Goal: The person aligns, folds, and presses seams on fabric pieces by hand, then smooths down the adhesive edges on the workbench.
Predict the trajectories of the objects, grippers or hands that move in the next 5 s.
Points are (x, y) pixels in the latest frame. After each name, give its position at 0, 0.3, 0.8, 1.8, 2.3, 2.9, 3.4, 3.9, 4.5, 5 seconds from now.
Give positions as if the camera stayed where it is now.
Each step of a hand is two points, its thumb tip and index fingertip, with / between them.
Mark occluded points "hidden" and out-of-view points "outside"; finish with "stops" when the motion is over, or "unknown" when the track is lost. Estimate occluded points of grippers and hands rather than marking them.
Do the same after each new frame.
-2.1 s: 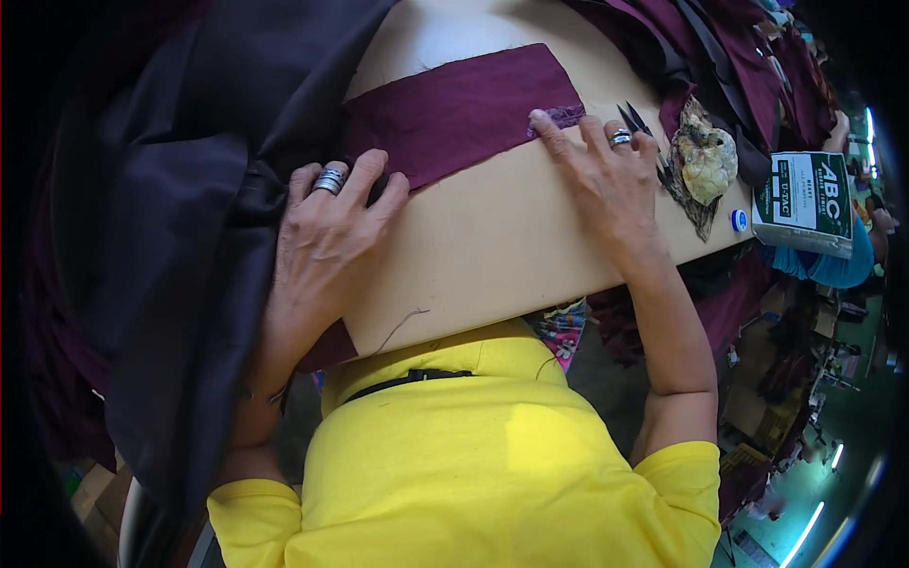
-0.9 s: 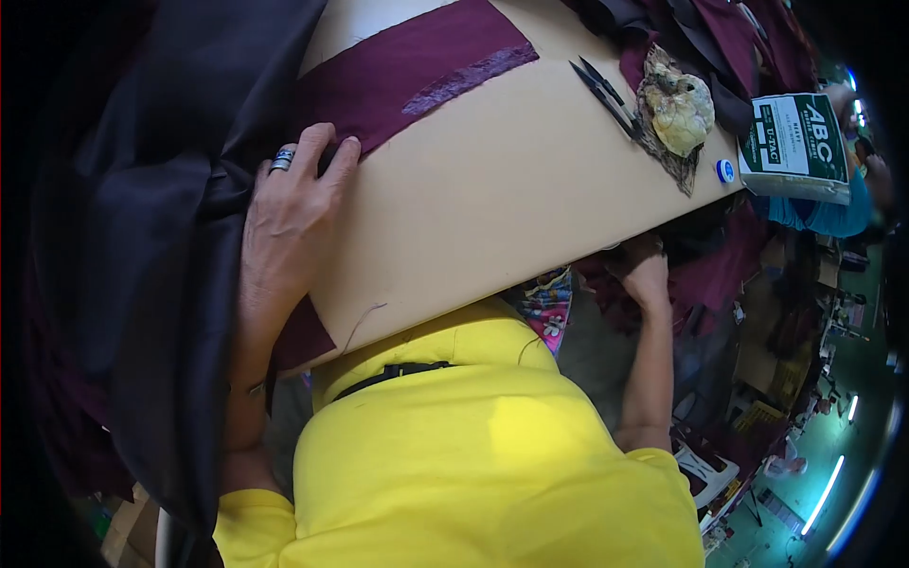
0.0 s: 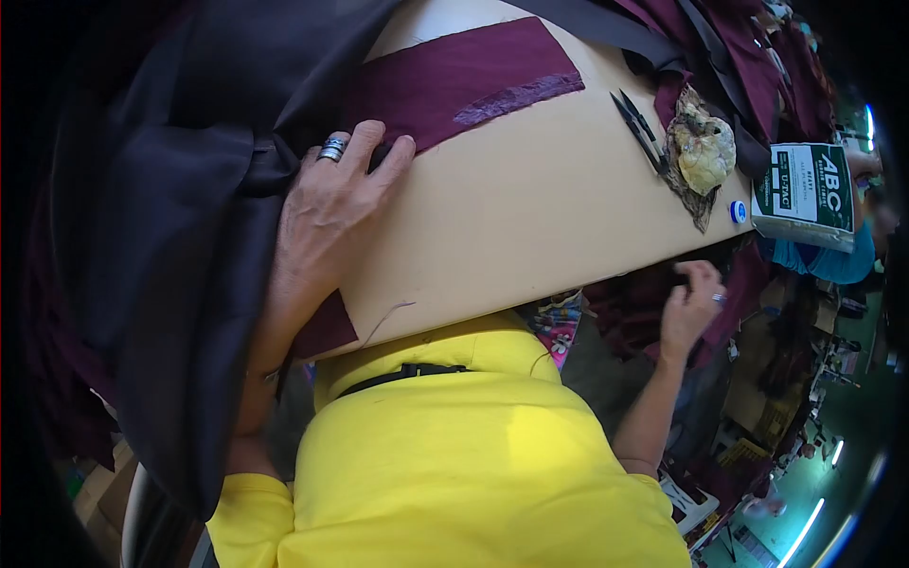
maroon garment with dark gray lining: (241, 156) (241, 166) (245, 170) (242, 172) (249, 168) (247, 143) (238, 190) (205, 233) outside (229, 145)
left hand: (366, 178)/(401, 137) (367, 179)/(388, 142) (364, 182)/(386, 146) (364, 188)/(361, 166) (361, 187)/(365, 167) (364, 183)/(366, 162) (391, 197)/(390, 193) (435, 209)/(435, 201) (152, 138)/(158, 130) unknown
right hand: (675, 289)/(675, 266) (561, 183)/(519, 130) (482, 157)/(475, 118) (450, 171)/(404, 142) (557, 131)/(529, 90) (588, 111)/(566, 75) outside (119, 148)/(84, 177) unknown

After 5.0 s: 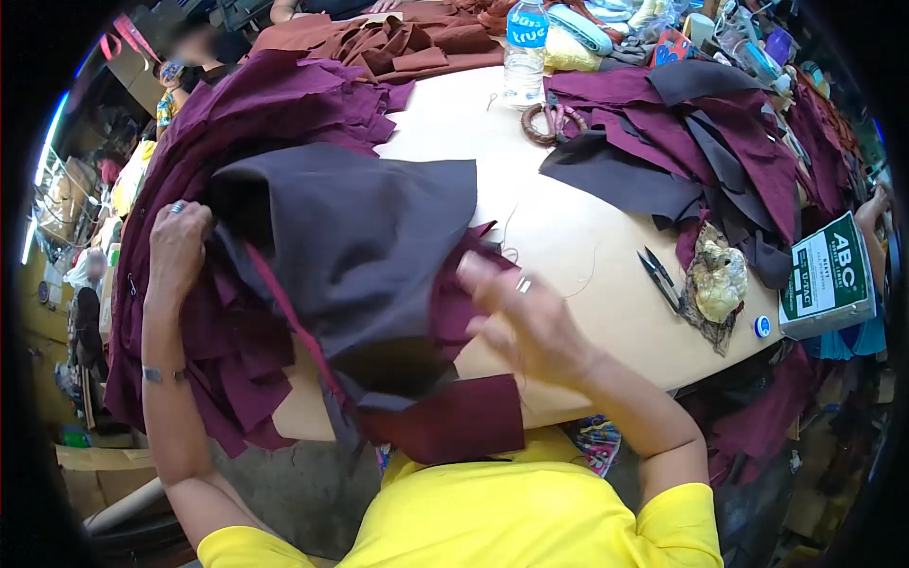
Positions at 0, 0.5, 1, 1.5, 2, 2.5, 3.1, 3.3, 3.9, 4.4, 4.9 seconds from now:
maroon garment with dark gray lining: (362, 277) (368, 289) (348, 294) (337, 321) (339, 328) (354, 326) (358, 297) (368, 310) (367, 272) (345, 260) (331, 245)
left hand: (205, 230)/(211, 228) (399, 226)/(393, 211) (322, 270)/(321, 262) (280, 259)/(281, 252) (257, 285)/(260, 278) (348, 223)/(354, 174) (350, 190)/(353, 150) (476, 393)/(486, 357) (377, 309)/(385, 286) (339, 324)/(371, 283) (352, 331)/(390, 289)
right hand: (470, 329)/(462, 261) (529, 273)/(511, 227) (509, 268)/(508, 220) (466, 383)/(428, 338) (448, 402)/(412, 349) (454, 413)/(406, 364) (552, 311)/(534, 229) (563, 285)/(541, 209) (510, 300)/(489, 271) (423, 343)/(401, 328) (400, 338)/(362, 324)

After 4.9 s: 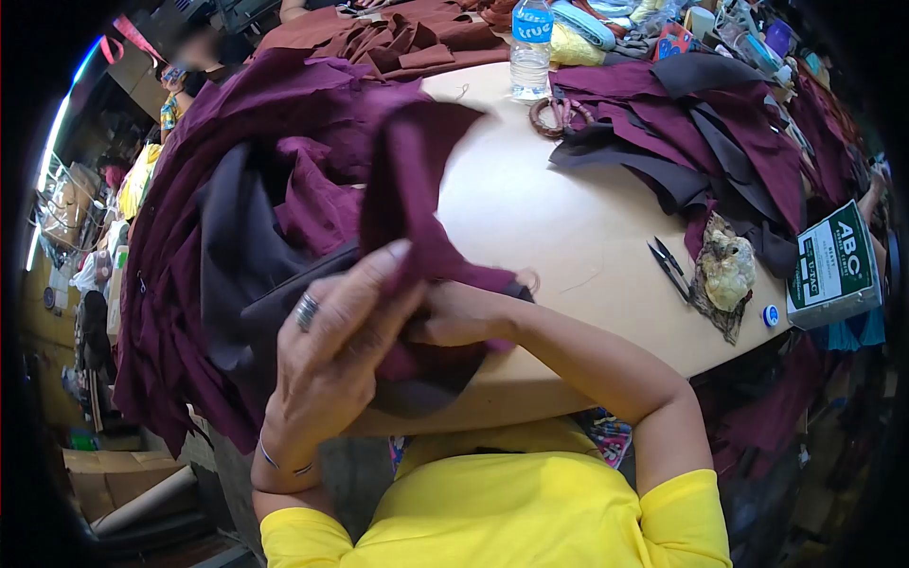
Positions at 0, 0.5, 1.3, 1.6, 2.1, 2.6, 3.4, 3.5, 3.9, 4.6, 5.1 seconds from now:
maroon garment with dark gray lining: (348, 234) (382, 255) (376, 255) (393, 272) (406, 282) (397, 285) (398, 191) (393, 198) (397, 205) (394, 202) (396, 235)
left hand: (372, 317)/(412, 272) (329, 298)/(339, 240) (477, 353)/(481, 337) (467, 363)/(469, 356) (447, 353)/(457, 351) (430, 361)/(446, 324) (412, 323)/(428, 301) (435, 337)/(447, 313) (427, 227)/(452, 223) (434, 211)/(451, 199) (436, 269)/(427, 231)
right hand: (416, 328)/(377, 314) (484, 239)/(470, 216) (478, 215)/(461, 195) (568, 188)/(541, 181) (634, 282)/(632, 219) (505, 268)/(482, 215) (499, 228)/(507, 161) (488, 222)/(495, 152) (532, 222)/(527, 139) (548, 231)/(547, 152) (508, 195)/(515, 139)

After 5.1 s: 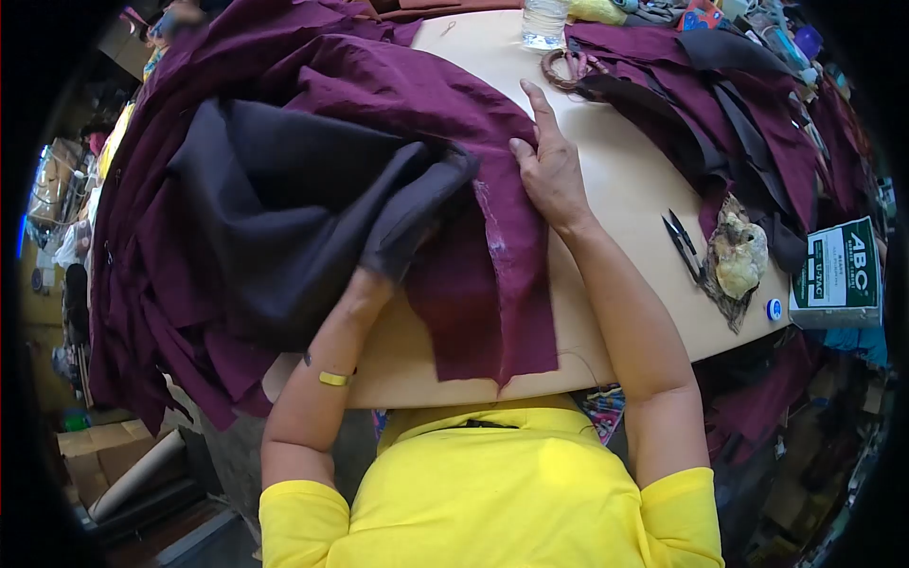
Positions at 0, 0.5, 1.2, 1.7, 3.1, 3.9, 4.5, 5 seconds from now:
maroon garment with dark gray lining: (384, 185) (385, 186) (381, 187) (404, 196) (417, 210) (419, 215) (426, 208) (431, 207)
left hand: (428, 224)/(420, 181) (393, 240)/(386, 208) (469, 267)/(475, 236) (470, 289)/(497, 273) (503, 349)/(531, 322) (514, 366)/(551, 346) (496, 338)/(532, 300) (496, 306)/(527, 281)
right hand: (515, 146)/(528, 85) (513, 145)/(491, 93) (532, 186)/(548, 114) (551, 217)/(561, 147) (586, 296)/(599, 241) (588, 299)/(586, 247) (584, 246)/(574, 191) (583, 247)/(573, 197)

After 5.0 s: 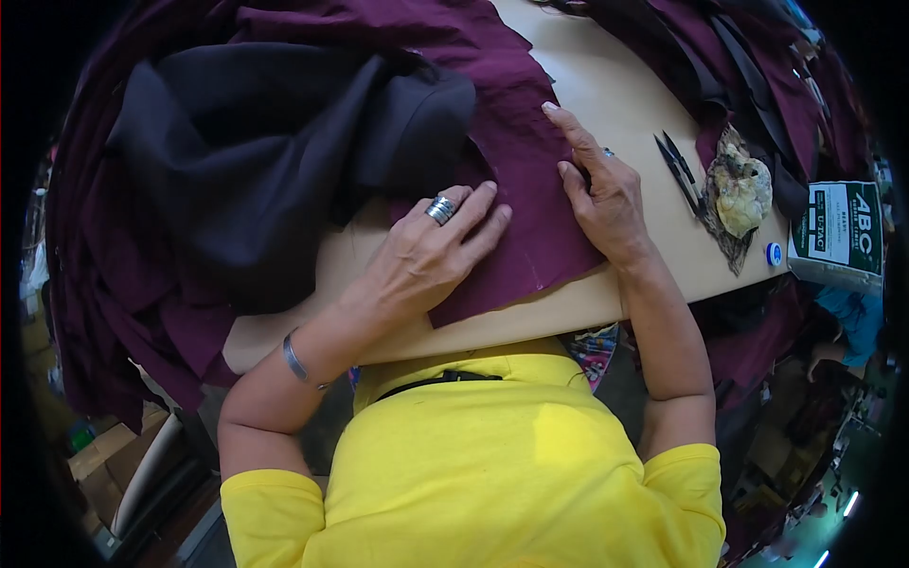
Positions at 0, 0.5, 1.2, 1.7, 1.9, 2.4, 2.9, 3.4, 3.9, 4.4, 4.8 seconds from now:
left hand: (463, 238)/(499, 206) (443, 207)/(484, 175) (441, 190)/(488, 164) (441, 202)/(496, 175) (447, 206)/(494, 177) (431, 187)/(470, 155) (439, 185)/(488, 156) (436, 179)/(481, 151) (433, 172)/(479, 146) (438, 73)/(449, 51) (437, 58)/(439, 52)
right hand: (566, 167)/(552, 105) (550, 130)/(545, 66) (554, 129)/(544, 70) (503, 218)/(505, 116) (529, 280)/(530, 174) (535, 117)/(537, 50) (541, 115)/(528, 56) (541, 105)/(538, 42) (537, 105)/(524, 53) (495, 173)/(467, 136) (490, 170)/(465, 129)

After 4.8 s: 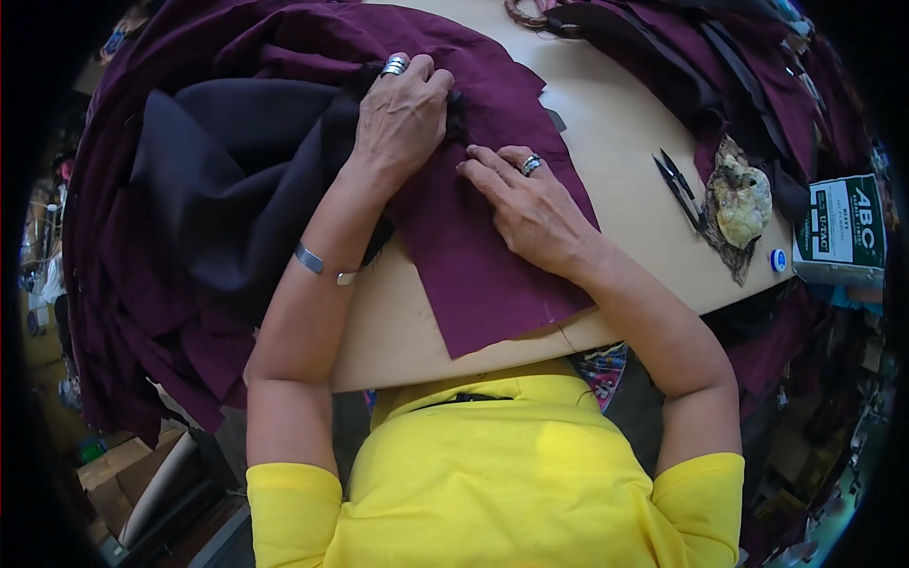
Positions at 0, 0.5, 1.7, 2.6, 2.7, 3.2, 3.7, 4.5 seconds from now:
maroon garment with dark gray lining: (391, 163) (394, 167) (369, 164) (361, 165) (363, 165) (377, 176) stops
left hand: (439, 94)/(440, 88) (456, 120)/(439, 102) (444, 156)/(437, 102) (446, 167)/(447, 100) (433, 157)/(449, 99) (438, 137)/(448, 102) stops
right hand: (494, 200)/(469, 163) (497, 206)/(469, 161) (655, 338)/(672, 311) (730, 323)/(745, 309) (742, 287)/(767, 265) (507, 145)/(483, 132) (505, 174)/(476, 168) (534, 301)/(504, 272)

